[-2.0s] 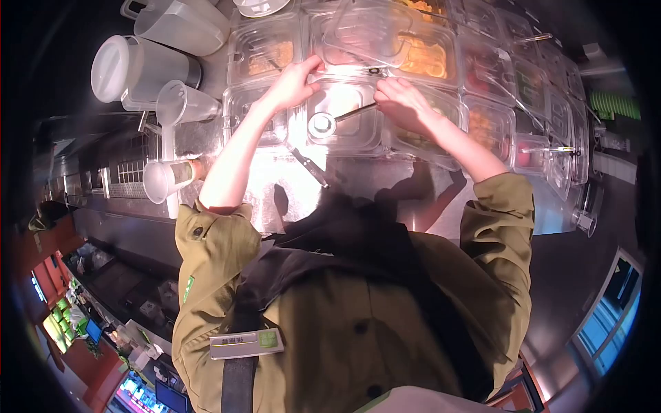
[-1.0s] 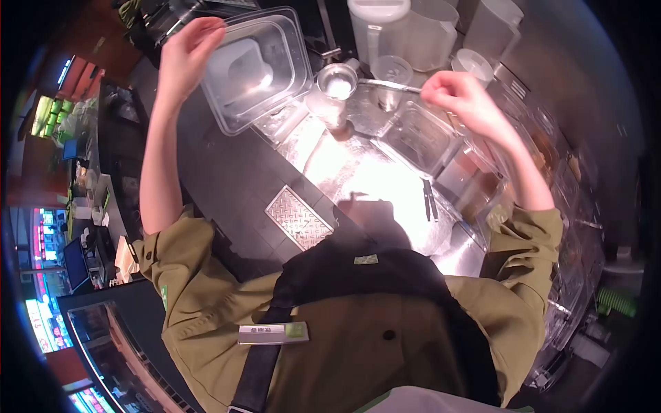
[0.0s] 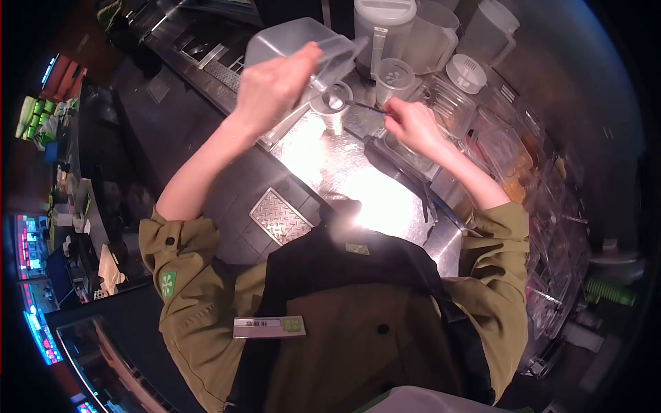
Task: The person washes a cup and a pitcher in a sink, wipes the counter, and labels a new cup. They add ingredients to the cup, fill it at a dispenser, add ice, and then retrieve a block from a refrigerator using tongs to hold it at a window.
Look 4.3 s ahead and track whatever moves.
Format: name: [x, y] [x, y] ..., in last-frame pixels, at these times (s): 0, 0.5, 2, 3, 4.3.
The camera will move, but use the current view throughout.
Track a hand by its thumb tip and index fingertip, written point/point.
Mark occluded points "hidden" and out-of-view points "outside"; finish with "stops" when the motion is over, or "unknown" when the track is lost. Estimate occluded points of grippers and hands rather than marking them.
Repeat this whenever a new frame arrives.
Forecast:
clear plastic food container: [302, 57] [245, 83] [465, 182] [459, 184] [459, 184]
small metal ladle: [356, 104] [355, 105] [471, 192] stops
clear plastic container lid: [501, 146] [501, 146] [501, 146] [523, 167] [457, 178]
left hand: [310, 67]/[321, 49] [192, 75]/[188, 71] [471, 149]/[473, 146] [405, 187]/[413, 176] [480, 239]/[487, 228]
right hand: [391, 119]/[391, 114] [401, 132]/[386, 115] [489, 253]/[497, 246] [541, 180]/[539, 183] [538, 182]/[545, 173]

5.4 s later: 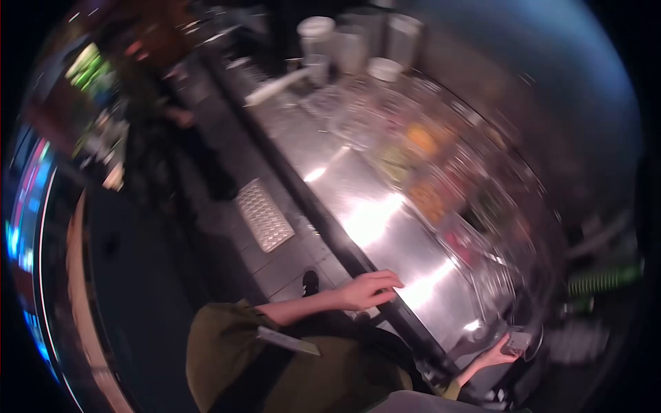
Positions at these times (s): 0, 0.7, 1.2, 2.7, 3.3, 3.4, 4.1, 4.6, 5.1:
clear plastic cup with label: [522, 340] [178, 161] [210, 77] [266, 52] stops
left hand: [391, 295]/[400, 285] [163, 160]/[168, 156] [206, 74]/[202, 73] [261, 56]/[263, 46] [260, 59]/[262, 50] [260, 58]/[262, 49] [258, 55]/[261, 50] stops
right hand: [510, 330]/[523, 342] [178, 158]/[180, 150] [223, 19]/[220, 13] [232, 35]/[231, 32] [237, 44]/[238, 42] [237, 44]/[239, 42] [239, 46]/[241, 45] [238, 50]/[240, 48] [237, 55]/[238, 54]

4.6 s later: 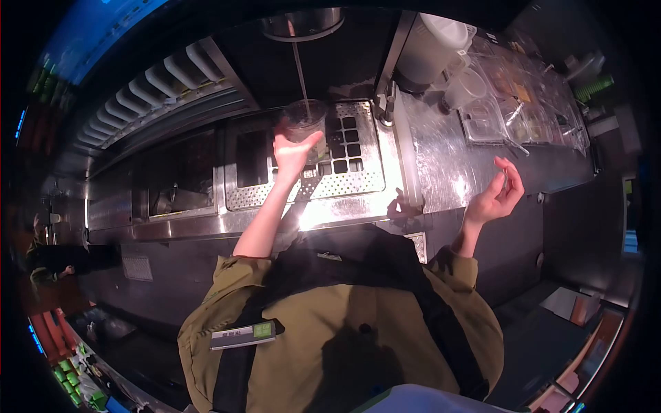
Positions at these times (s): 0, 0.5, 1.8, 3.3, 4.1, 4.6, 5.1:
clear plastic cup with label: [305, 124] [307, 124] [275, 133] [110, 212] [101, 215] stops
metal ice scoop: hidden hidden hidden [153, 189] [76, 211] [80, 211] [121, 206]
left hand: [316, 135]/[285, 121] [319, 133]/[290, 117] [293, 148]/[251, 136] [119, 212]/[104, 223] [88, 222]/[91, 214] [93, 229]/[95, 220] [113, 209]/[101, 208]
right hand: [501, 172]/[509, 166] [505, 183]/[511, 179] [384, 145]/[383, 136] [186, 173]/[192, 174] [101, 174]/[110, 167] [106, 173]/[115, 167] [154, 181]/[163, 176]

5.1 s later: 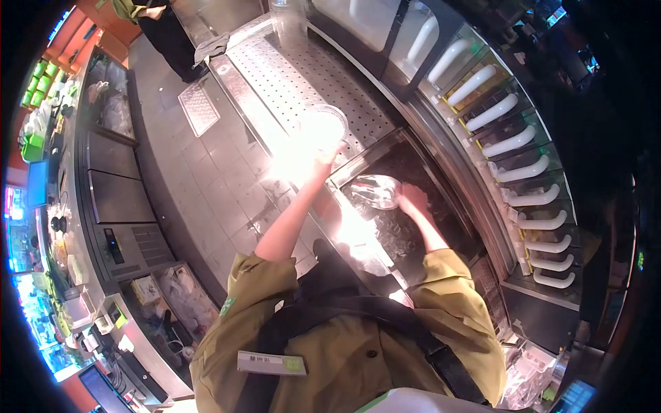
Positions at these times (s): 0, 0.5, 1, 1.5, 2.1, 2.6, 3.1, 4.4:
clear plastic cup with label: [323, 128] [283, 150] [163, 109] [178, 20] [167, 4] [101, 50] [99, 40] outside
metal ice scoop: [376, 192] [361, 202] hidden hidden hidden hidden hidden hidden
sliding steel ice bin lid: [477, 284] [467, 239] [381, 173] [288, 111] hidden hidden hidden hidden
left hand: [340, 149]/[336, 126] [304, 158]/[255, 142] [176, 116]/[148, 113] [184, 24]/[171, 15] [170, 7]/[162, 6] [103, 50]/[98, 52] [101, 40]/[96, 42] outside
right hand: [396, 186]/[403, 193] [438, 195]/[448, 188] [347, 168]/[366, 170] [221, 90]/[231, 88] [176, 36]/[184, 34] [121, 67]/[127, 65] [109, 50]/[112, 49] [154, 1]/[158, 0]

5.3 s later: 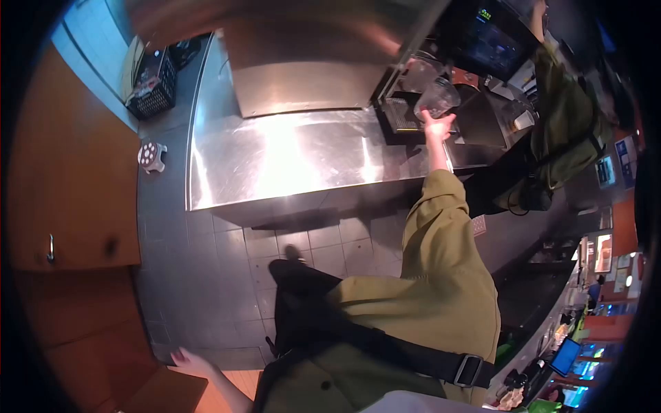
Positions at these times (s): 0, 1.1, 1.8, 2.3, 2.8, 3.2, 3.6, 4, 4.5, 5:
left hand: [180, 348]/[171, 351] [100, 182]/[102, 184] [175, 35]/[175, 38] outside outside outside outside outside outside [528, 20]/[529, 18]
right hand: [424, 111]/[457, 116] [104, 69]/[108, 63] outside [291, 18]/[292, 20] outside [368, 2]/[366, 2] [430, 13]/[429, 13] [456, 26]/[455, 27] [498, 52]/[496, 52] [511, 62]/[511, 63]

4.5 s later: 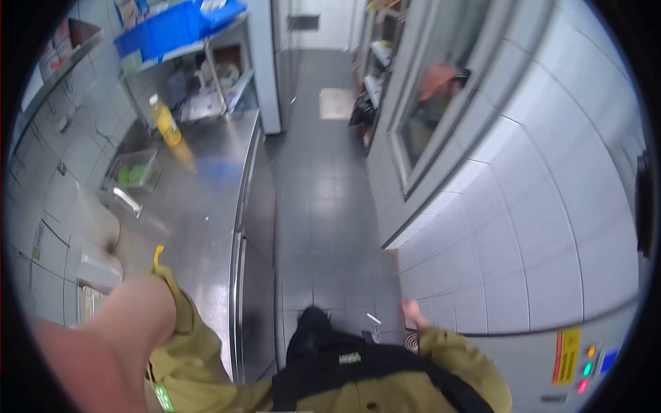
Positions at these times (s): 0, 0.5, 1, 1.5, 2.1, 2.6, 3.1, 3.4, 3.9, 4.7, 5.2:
right hand: [402, 300]/[402, 307] [384, 203]/[385, 205] [341, 74]/[342, 77] [353, 67]/[352, 69] [338, 31]/[337, 32] [366, 35]/[366, 37] [403, 35]/[403, 36] [432, 44]/[432, 44] [457, 51]/[457, 51] [486, 62]/[485, 62] [486, 66]/[486, 68]

